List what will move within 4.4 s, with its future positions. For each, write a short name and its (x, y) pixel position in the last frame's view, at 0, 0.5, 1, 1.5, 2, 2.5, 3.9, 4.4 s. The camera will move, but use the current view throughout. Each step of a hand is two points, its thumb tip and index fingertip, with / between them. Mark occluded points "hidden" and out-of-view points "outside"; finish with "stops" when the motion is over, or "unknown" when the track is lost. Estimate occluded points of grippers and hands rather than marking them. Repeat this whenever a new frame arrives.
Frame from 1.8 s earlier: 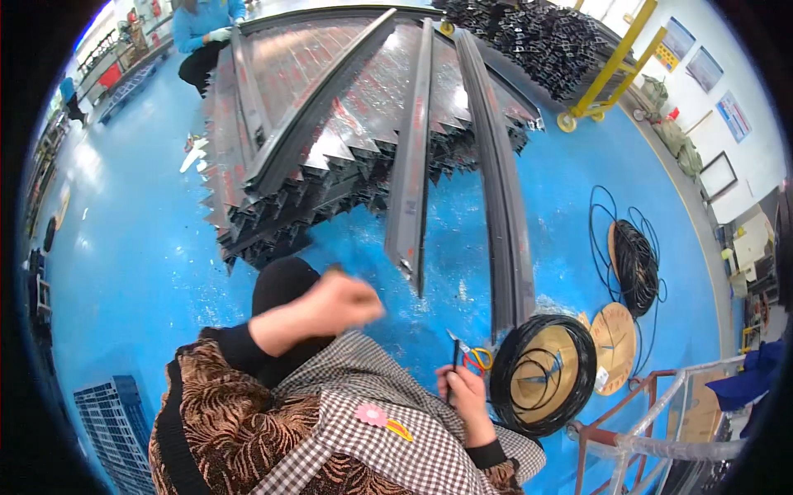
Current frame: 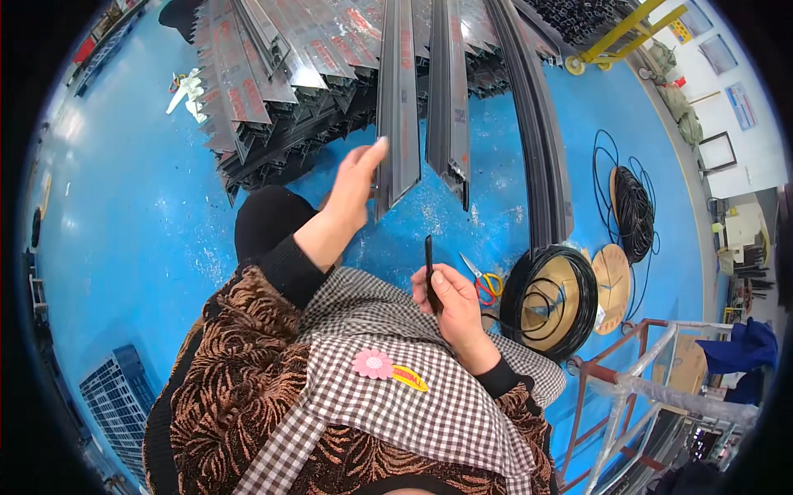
black rubber seal strip: (430, 266) (426, 273) (434, 260) (399, 261) (423, 271) (437, 272) (416, 258) (423, 276)
long gray aluminum profile: (398, 68) (400, 78) (400, 78) (398, 76) (393, 58) (380, 85) (391, 97) (386, 86)
left hand: (383, 148)/(389, 152) (428, 275)/(433, 262) (381, 181)/(374, 178) (395, 102)/(411, 115) (401, 102)/(391, 103) (404, 137)/(374, 127) (391, 145)/(420, 152) (429, 200)/(424, 187)
right hand: (434, 273)/(415, 277) (432, 276)/(415, 271) (430, 273)/(433, 259) (404, 271)/(400, 269) (424, 279)/(419, 278) (440, 283)/(435, 281) (421, 267)/(414, 272) (429, 289)/(423, 291)

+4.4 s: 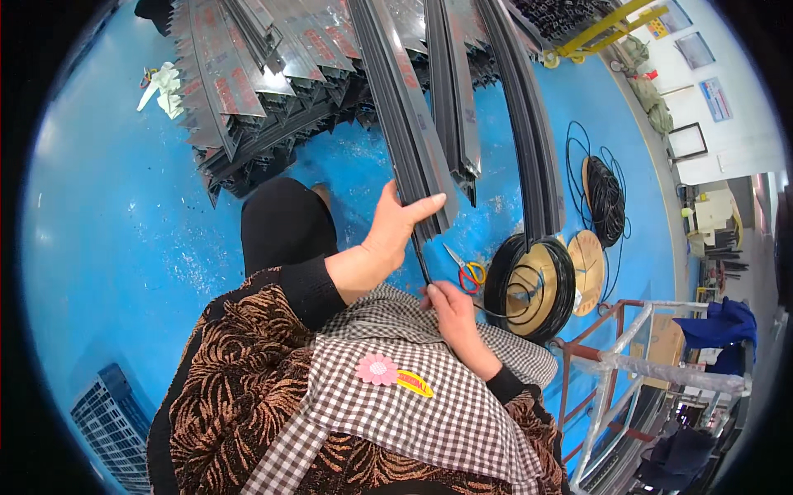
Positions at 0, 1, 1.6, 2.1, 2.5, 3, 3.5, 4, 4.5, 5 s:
black rubber seal strip: (424, 269) (415, 259) (422, 263) (417, 248) (420, 250) (423, 257) (426, 263) (424, 267) (423, 260) (420, 257)
long gray aluminum profile: (394, 80) (395, 86) (398, 96) (396, 96) (394, 97) (395, 101) stops
right hand: (431, 281)/(424, 284) (418, 268)/(414, 270) (431, 285)/(423, 293) (420, 259)/(411, 267) (426, 262)/(414, 267) unknown

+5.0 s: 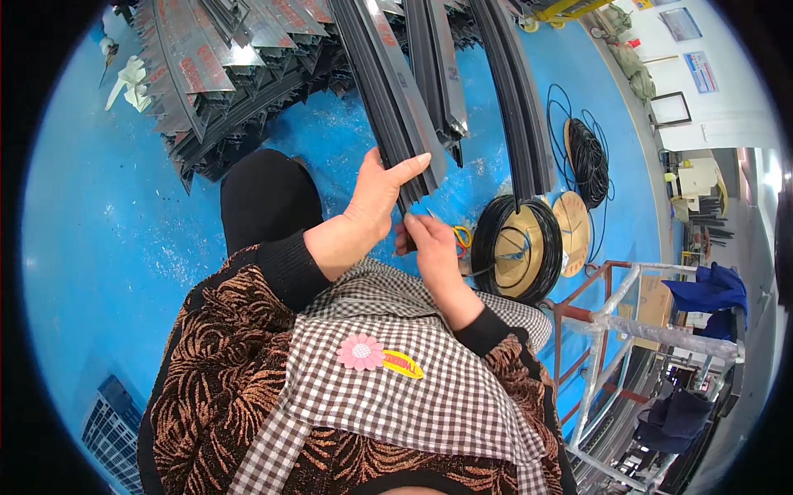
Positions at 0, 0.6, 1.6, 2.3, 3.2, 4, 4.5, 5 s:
long gray aluminum profile: (376, 65) (376, 62) (377, 65) (375, 66) (356, 19) (358, 20) (361, 25) (376, 59)
right hand: (412, 226)/(399, 236) (421, 249)/(409, 261) (412, 226)/(400, 235) (421, 245)/(408, 252) (421, 233)/(409, 241) (418, 231)/(406, 236) (419, 237)/(407, 244) (419, 247)/(407, 252)

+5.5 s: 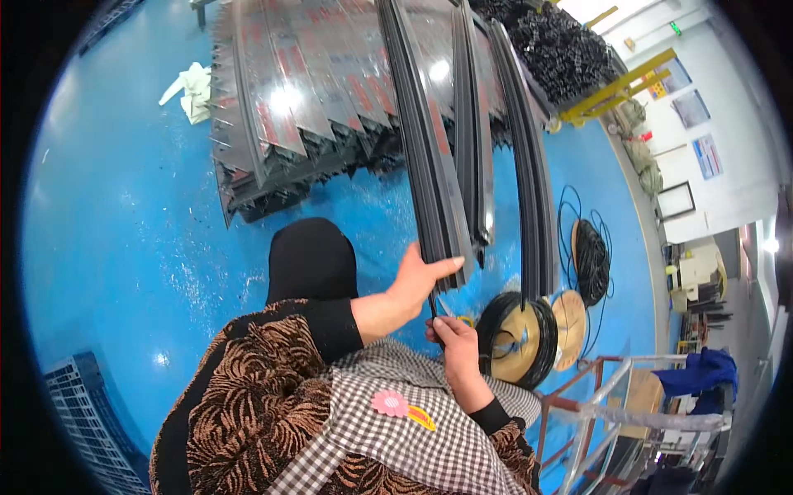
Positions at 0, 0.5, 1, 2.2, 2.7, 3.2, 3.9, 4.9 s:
red and yellow scissors: (461, 319) (461, 319) (461, 319) (461, 319) (461, 319) (461, 319) (461, 319) (439, 323)
black rubber seal strip: (434, 311) (435, 307) (437, 316) (432, 320) (433, 320) (430, 314) (431, 322) (461, 313)
long gray aluminum profile: (421, 124) (421, 115) hidden (419, 107) (424, 111) (420, 110) (427, 114) (421, 127)
right hand: (437, 321)/(427, 322) (442, 315)/(434, 315) (442, 317)/(433, 318) (445, 313)/(438, 314) (448, 313)/(440, 314) (447, 299)/(439, 302) (431, 327)/(419, 334) (435, 319)/(436, 317)

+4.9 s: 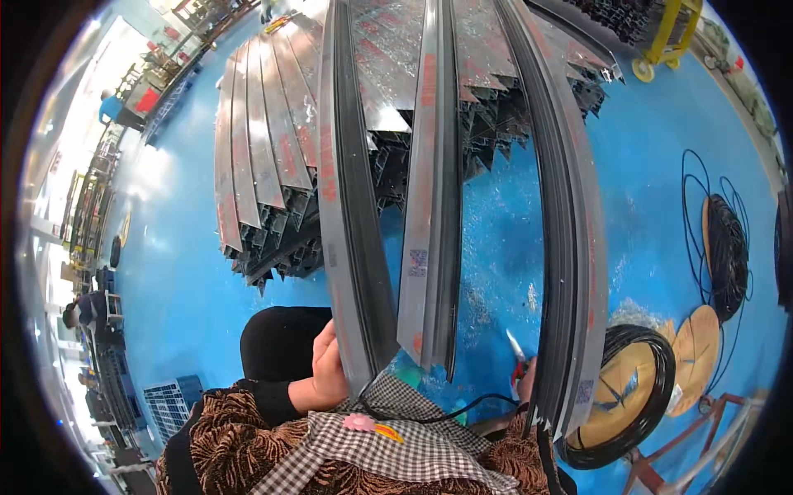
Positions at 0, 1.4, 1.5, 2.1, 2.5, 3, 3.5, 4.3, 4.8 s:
red and yellow scissors: (520, 365) (404, 461) (406, 459) (402, 437) (405, 430) (486, 398) (545, 368) stops
long gray aluminum profile: (343, 167) (337, 185) (340, 185) (351, 192) (351, 188) (352, 188) (346, 156) (333, 117) (401, 116)
long gray aluminum profile: (435, 161) (435, 161) (435, 161) (435, 161) (435, 161) (435, 161) (435, 161) (435, 161) (443, 82)
long gray aluminum profile: (566, 179) (566, 179) (566, 179) (566, 179) (566, 179) (566, 179) (554, 171) (551, 81) (501, 49)
left hand: (351, 341)/(366, 320) (389, 283)/(415, 283) (396, 283)/(421, 282) (404, 288)/(421, 276) (402, 280)/(425, 277) (391, 279)/(422, 277) (352, 224)/(379, 214) (355, 262)/(327, 196) (422, 280)/(387, 216)
right hand: (519, 359)/(523, 355) (390, 464)/(404, 458) (391, 460)/(405, 454) (384, 439)/(392, 427) (383, 433)/(393, 424) (474, 396)/(477, 398) (588, 323)/(594, 309) (557, 195)/(555, 152) (502, 218)/(520, 170)

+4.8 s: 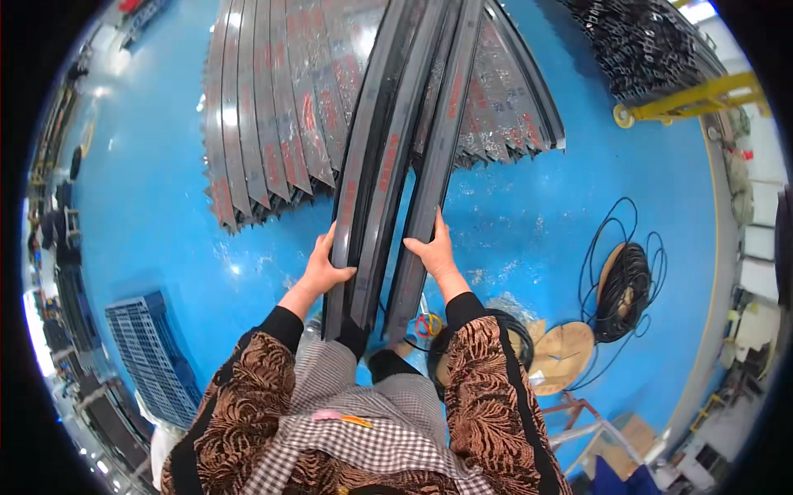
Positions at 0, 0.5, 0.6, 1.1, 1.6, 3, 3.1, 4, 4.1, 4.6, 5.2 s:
long gray aluminum profile: (361, 155) (379, 152) (377, 142) (353, 145) (346, 124) (660, 23) (667, 27) outside (666, 3) (662, 11) (651, 8)
long gray aluminum profile: (396, 142) (407, 144) (405, 132) (392, 139) (395, 98) (676, 35) (681, 37) (675, 7) (674, 10) (672, 21) (661, 19)
long gray aluminum profile: (445, 142) (417, 114) (413, 97) (415, 97) (439, 51) (719, 46) hidden hidden hidden hidden hidden
left hand: (350, 272)/(336, 228) (341, 229)/(348, 230) (348, 224)/(357, 223) (327, 267)/(330, 243) (339, 352)/(315, 303) (655, 109)/(634, 74) (648, 75)/(638, 62) outside outside (650, 1)/outside outside
right hand: (405, 246)/(432, 211) (456, 192)/(437, 198) (458, 174)/(434, 180) (409, 187)/(380, 197) (430, 142)/(403, 142) (673, 64)/(660, 49) (679, 62)/(667, 48) (688, 22)/(679, 16) (691, 26)/(686, 27) (673, 23)/(676, 21) (677, 23)/(680, 23)

